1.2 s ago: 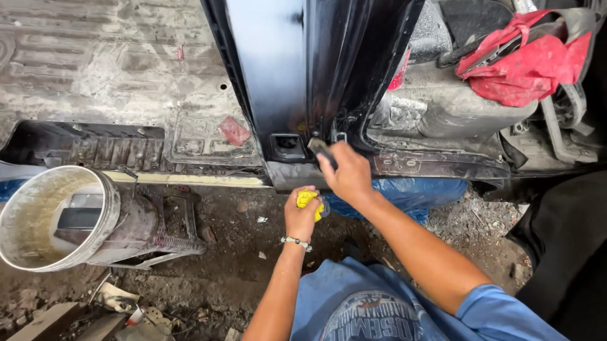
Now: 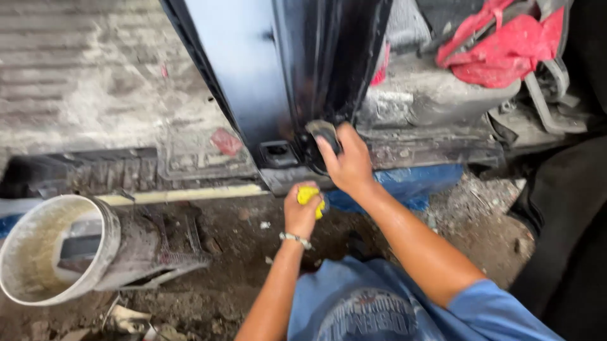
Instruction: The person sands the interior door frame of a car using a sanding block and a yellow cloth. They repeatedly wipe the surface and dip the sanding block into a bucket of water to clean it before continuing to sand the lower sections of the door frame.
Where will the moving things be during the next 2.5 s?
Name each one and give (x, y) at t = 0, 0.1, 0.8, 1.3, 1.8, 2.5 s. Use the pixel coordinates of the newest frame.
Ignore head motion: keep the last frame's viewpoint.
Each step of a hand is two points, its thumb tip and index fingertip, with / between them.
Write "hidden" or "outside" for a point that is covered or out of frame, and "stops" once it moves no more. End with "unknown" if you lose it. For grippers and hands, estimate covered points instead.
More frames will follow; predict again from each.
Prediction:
dark sanding block: (324, 136) (322, 134) (330, 84) (342, 106) (340, 121) (335, 108)
crumpled yellow cloth: (309, 198) (313, 199) (319, 187) (324, 165) (340, 143) (340, 139)
left hand: (321, 196)/(316, 187) (324, 195)/(318, 186) (333, 185)/(326, 173) (335, 159)/(324, 147) (350, 139)/(327, 119) (352, 138)/(329, 115)
right hand: (320, 144)/(331, 144) (319, 140)/(331, 140) (325, 99)/(342, 102) (345, 108)/(351, 99) (336, 121)/(336, 109) (336, 108)/(338, 107)

